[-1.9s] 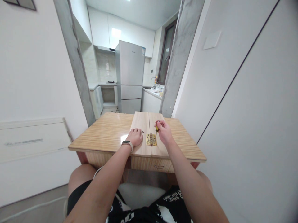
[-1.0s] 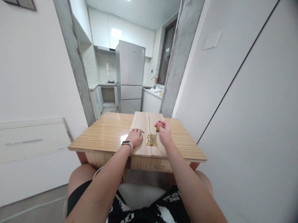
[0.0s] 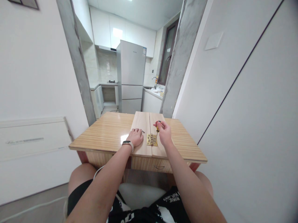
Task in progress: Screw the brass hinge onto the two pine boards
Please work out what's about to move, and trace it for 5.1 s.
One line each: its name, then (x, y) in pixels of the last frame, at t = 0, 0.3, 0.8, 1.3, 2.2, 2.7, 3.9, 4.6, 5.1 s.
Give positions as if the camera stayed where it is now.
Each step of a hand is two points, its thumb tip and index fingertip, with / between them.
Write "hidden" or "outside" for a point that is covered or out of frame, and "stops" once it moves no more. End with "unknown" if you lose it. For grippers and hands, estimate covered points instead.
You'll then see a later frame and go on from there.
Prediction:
yellow and black screwdriver: (158, 129) (158, 130) (158, 130) (158, 130) (156, 130) (155, 128) (171, 137) stops
small dark screw: (143, 131) (143, 131) (143, 131) (143, 131) (143, 131) (143, 131) (143, 134) (143, 136) (148, 138)
left hand: (143, 135)/(142, 131) (143, 135)/(142, 131) (143, 135)/(142, 131) (143, 135)/(142, 131) (143, 135)/(142, 131) (143, 135)/(143, 131) (141, 134)/(144, 134) (142, 135)/(143, 136) (148, 140)/(149, 141)
right hand: (158, 122)/(157, 123) (158, 121)/(157, 122) (159, 121)/(158, 122) (160, 120)/(157, 122) (159, 121)/(155, 123) (156, 121)/(155, 123) (176, 128)/(171, 129) stops

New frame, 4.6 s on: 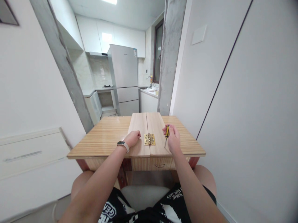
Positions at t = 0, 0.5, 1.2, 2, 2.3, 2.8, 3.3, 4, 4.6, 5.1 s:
yellow and black screwdriver: (167, 134) (167, 135) (167, 135) (151, 128) (151, 128) (148, 128) stops
small dark screw: (140, 136) (145, 138) stops
left hand: (139, 136)/(141, 137) (145, 140)/(146, 141) stops
right hand: (171, 125)/(166, 127) (171, 125)/(165, 128) (170, 126)/(166, 128) (155, 113)/(153, 123) (153, 115)/(151, 124) (148, 114)/(149, 124) (146, 117)/(144, 122) (145, 119)/(147, 121) (147, 117)/(146, 120) (148, 117)/(145, 120)

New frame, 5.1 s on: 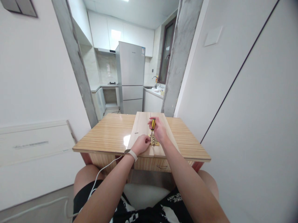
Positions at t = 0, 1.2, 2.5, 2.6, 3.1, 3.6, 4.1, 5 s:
left hand: (149, 142)/(150, 143) (149, 142)/(150, 143) (153, 148)/(151, 137) stops

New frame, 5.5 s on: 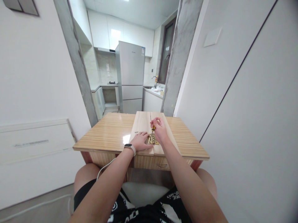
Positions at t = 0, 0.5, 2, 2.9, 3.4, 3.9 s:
left hand: (153, 146)/(151, 135) (151, 141)/(149, 131) (153, 124)/(156, 120) stops
right hand: (155, 119)/(155, 120) (152, 120)/(153, 121) (160, 132)/(160, 134) stops

